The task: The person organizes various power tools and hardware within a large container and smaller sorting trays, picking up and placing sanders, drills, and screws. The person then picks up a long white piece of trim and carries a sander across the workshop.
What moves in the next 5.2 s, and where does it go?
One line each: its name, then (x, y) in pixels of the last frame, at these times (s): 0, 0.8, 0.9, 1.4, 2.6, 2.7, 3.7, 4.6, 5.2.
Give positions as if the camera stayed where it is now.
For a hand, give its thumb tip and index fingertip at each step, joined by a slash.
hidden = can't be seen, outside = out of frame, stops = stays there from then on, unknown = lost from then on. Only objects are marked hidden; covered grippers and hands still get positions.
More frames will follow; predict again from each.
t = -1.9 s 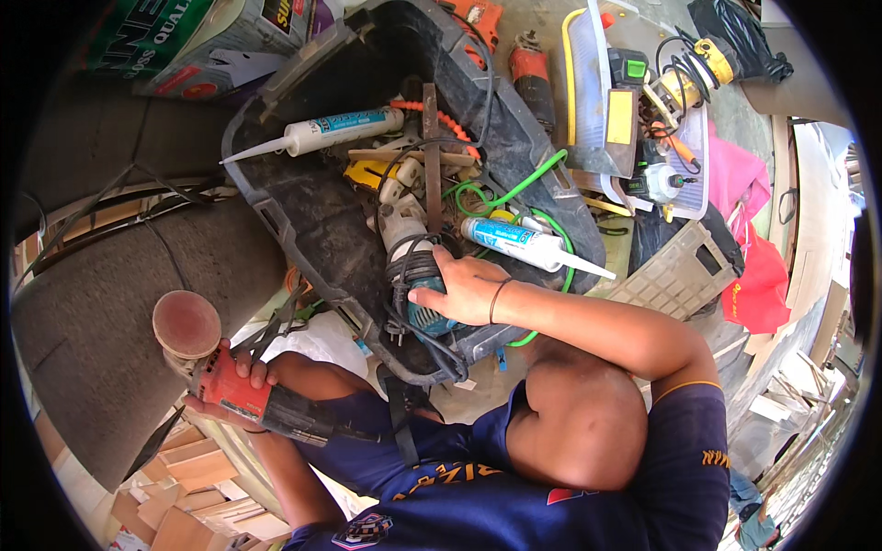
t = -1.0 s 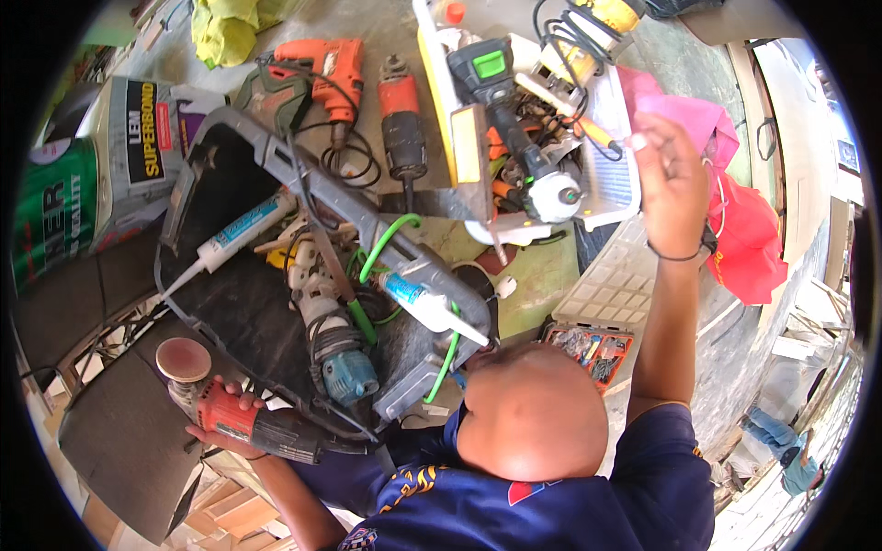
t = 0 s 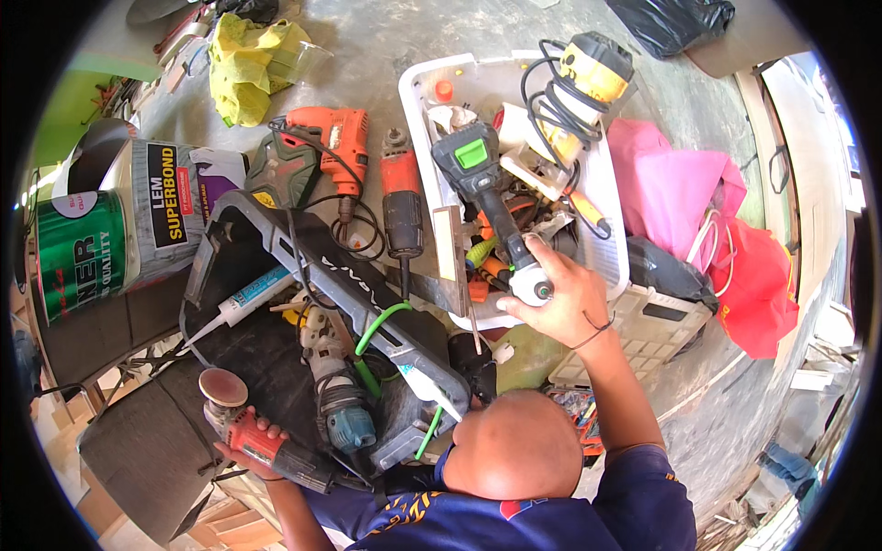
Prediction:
black and green cordless drill: (498, 214) (610, 216) (625, 206) (629, 412) (538, 360) stops
right hand: (512, 300)/(534, 244) (740, 270)/(730, 206) (776, 285)/(759, 213) (662, 443)/(679, 403) (571, 359)/(579, 336) (540, 291)/(543, 259) (480, 257)/(477, 246) (583, 249)/(588, 248) (589, 241)/(592, 236)

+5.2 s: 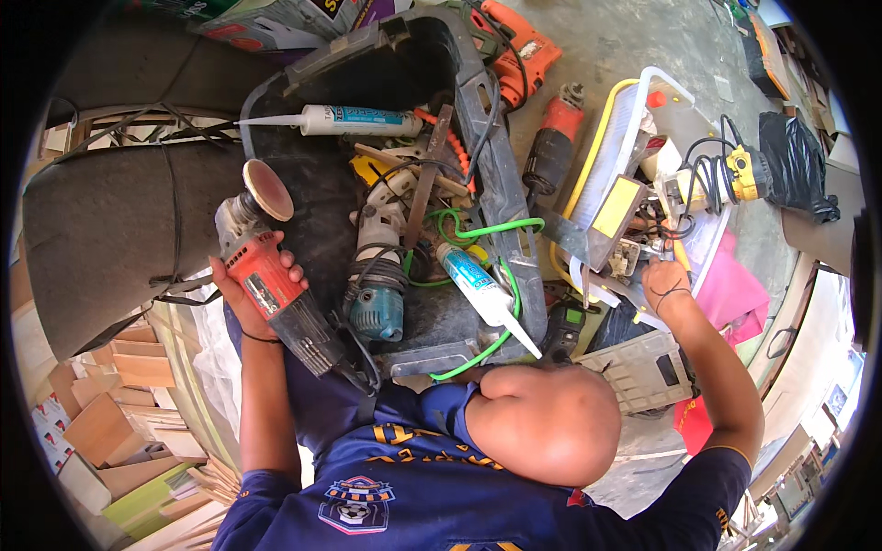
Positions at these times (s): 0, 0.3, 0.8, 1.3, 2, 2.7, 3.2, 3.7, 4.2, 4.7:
right hand: (651, 279)/(653, 277) (653, 278)/(657, 281) (653, 277)/(655, 276) (653, 279)/(657, 282) (645, 274)/(646, 273) (649, 272)/(650, 273) (646, 275)/(647, 276) (648, 282)/(648, 279) (711, 289)/(709, 263) (742, 360)/(746, 328)

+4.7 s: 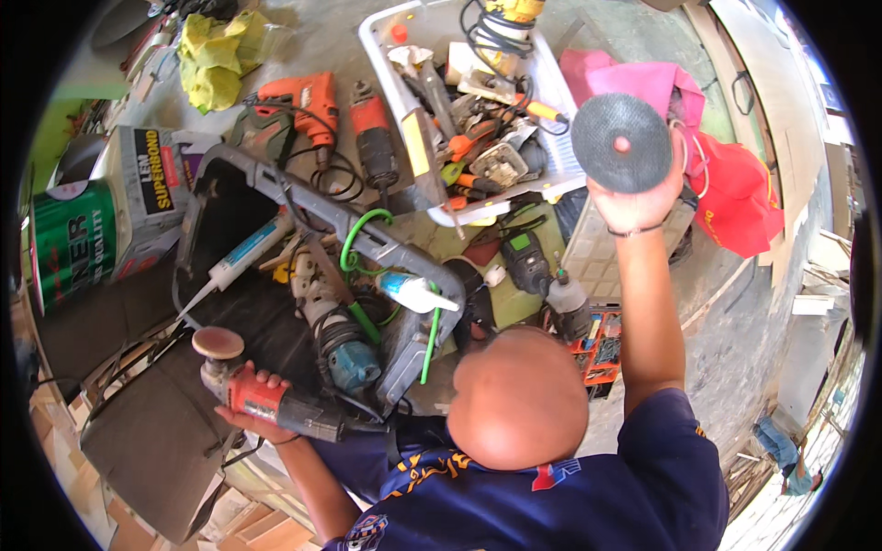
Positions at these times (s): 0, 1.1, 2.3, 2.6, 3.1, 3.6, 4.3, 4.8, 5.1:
red and black angle grinder: (259, 397) (264, 426) (282, 417) (281, 415) (293, 416) (351, 345) (473, 305) (510, 308) (536, 314)
cutting disc with yellow label: (622, 143) hidden hidden hidden (531, 350) (524, 331) (523, 364) (522, 388) (537, 388)
left hand: (217, 411)/(247, 362) (219, 425)/(260, 388) (234, 406)/(280, 380) (231, 406)/(276, 378) (228, 392)/(292, 373) (256, 309)/(361, 283) (430, 286)/(484, 259) (389, 391)/(371, 342) (369, 383)/(375, 345)
right hand: (673, 135)/(634, 105) (462, 316)/(471, 300) (446, 325)/(443, 321) (448, 331)/(444, 322) (553, 336)/(526, 334) (581, 307)/(509, 284) (512, 349)/(473, 296) (524, 361)/(482, 301) (554, 356)/(507, 294)

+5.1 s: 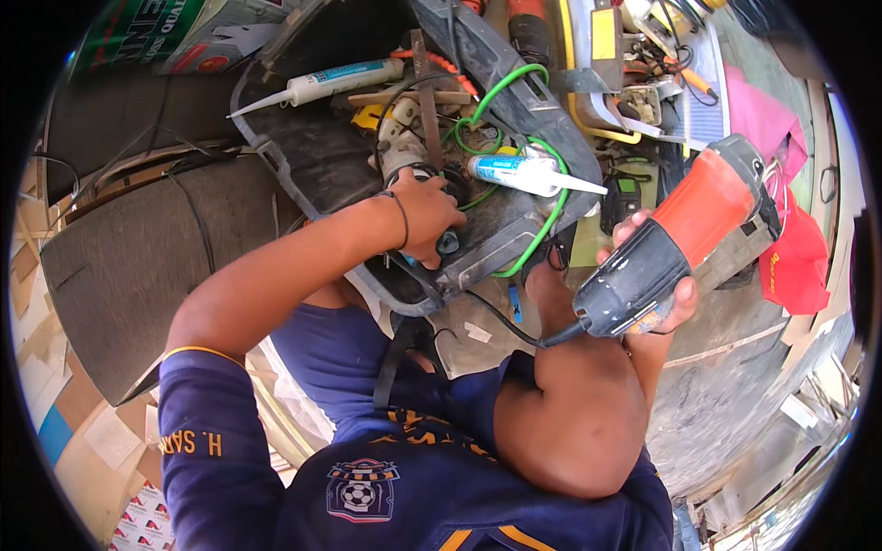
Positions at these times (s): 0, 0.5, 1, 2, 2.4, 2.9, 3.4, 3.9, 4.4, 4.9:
red and black angle grinder: (678, 237) (711, 262) (709, 251) (710, 252) (714, 239) (739, 340) (737, 411) (737, 415) (731, 429) (720, 420)
cutting disc with yellow label: (650, 318) hidden hidden hidden (672, 312) (708, 424) hidden hidden hidden hidden
teal trim router with wrapped cord: (418, 193) (395, 141) (366, 137) (325, 77) (336, 63) (357, 39) stops
yellow trim router with wrapped cord: (682, 14) (682, 14) (682, 14) (682, 14) (682, 14) (682, 14) (682, 14) (682, 14) outside outside
left hand: (429, 264)/(450, 226) (339, 88)/(337, 105) (302, 84)/(281, 111) (245, 40)/(226, 53) outside (594, 105)/(593, 52) (620, 115)/(600, 60) (625, 128)/(585, 88) (697, 3)/outside outside
right hand: (689, 283)/(646, 210) (722, 315)/(682, 224) (718, 312)/(679, 219) (714, 310)/(677, 221) (709, 291)/(672, 211) (743, 395)/(701, 324) (745, 468)/(701, 411) (743, 472)/(702, 417) (737, 485)/(695, 429) (726, 478)/(685, 419)

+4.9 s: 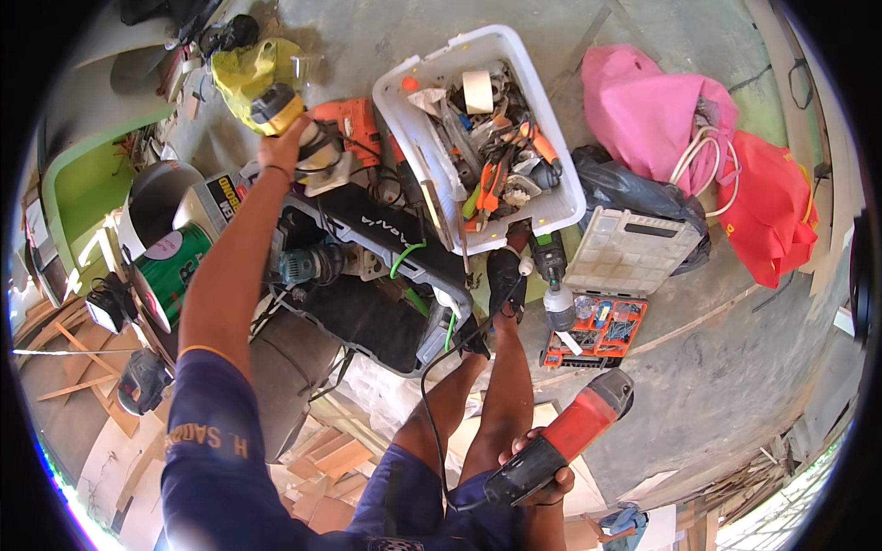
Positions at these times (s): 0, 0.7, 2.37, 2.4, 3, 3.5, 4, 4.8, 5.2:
red and black angle grinder: (565, 435) (554, 432) (556, 434) (556, 436) (558, 440) (557, 439) (557, 439) (555, 463) outside
yellow trim router with wrapped cord: (303, 135) hidden (403, 159) (403, 159) (403, 159) (403, 159) hidden hidden hidden
orange and yellow handled screwdriver: (542, 145) (542, 145) (525, 137) (527, 139) (515, 194) (515, 194) (515, 194) hidden hidden
left hand: (310, 114)/(295, 118) (424, 138)/(383, 114) (498, 193)/(510, 177) (497, 193)/(510, 178) (440, 149)/(444, 109) (459, 178)/(459, 149) (434, 147)/(458, 120) (439, 320)/(443, 290) outside
right hand: (563, 475)/(534, 433) (549, 475)/(518, 434) (550, 475)/(523, 434) (550, 475)/(522, 435) (553, 477)/(525, 438) (553, 477)/(526, 438) (551, 479)/(524, 437) (533, 503)/(514, 466) outside

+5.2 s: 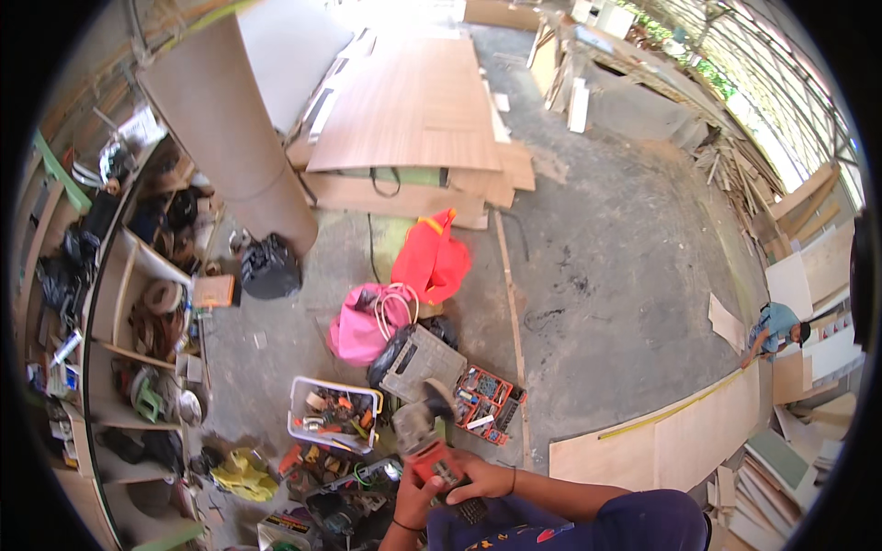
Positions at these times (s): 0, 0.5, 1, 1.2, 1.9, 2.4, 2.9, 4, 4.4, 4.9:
red and black angle grinder: (434, 461) (364, 525) outside outside outside (546, 543) (620, 339) (627, 138) (612, 78) (574, 33)
cutting disc with yellow label: hidden hidden hidden hidden hidden hidden hidden (699, 254) (677, 181) (640, 118)
left hand: (436, 476)/(426, 452) (343, 531)/(361, 503) outside outside outside outside/(537, 500) (616, 339)/(612, 287) (615, 124)/(625, 128) (599, 64)/(607, 66) (563, 26)/(571, 28)
right hand: (449, 497)/(436, 474) outside/(428, 530) outside/(491, 550) (518, 537)/(518, 527) (624, 501)/(618, 499) (659, 482)/(651, 482) (678, 449)/(673, 448) (694, 241)/(690, 243) (670, 171)/(667, 171) (633, 110)/(629, 111)

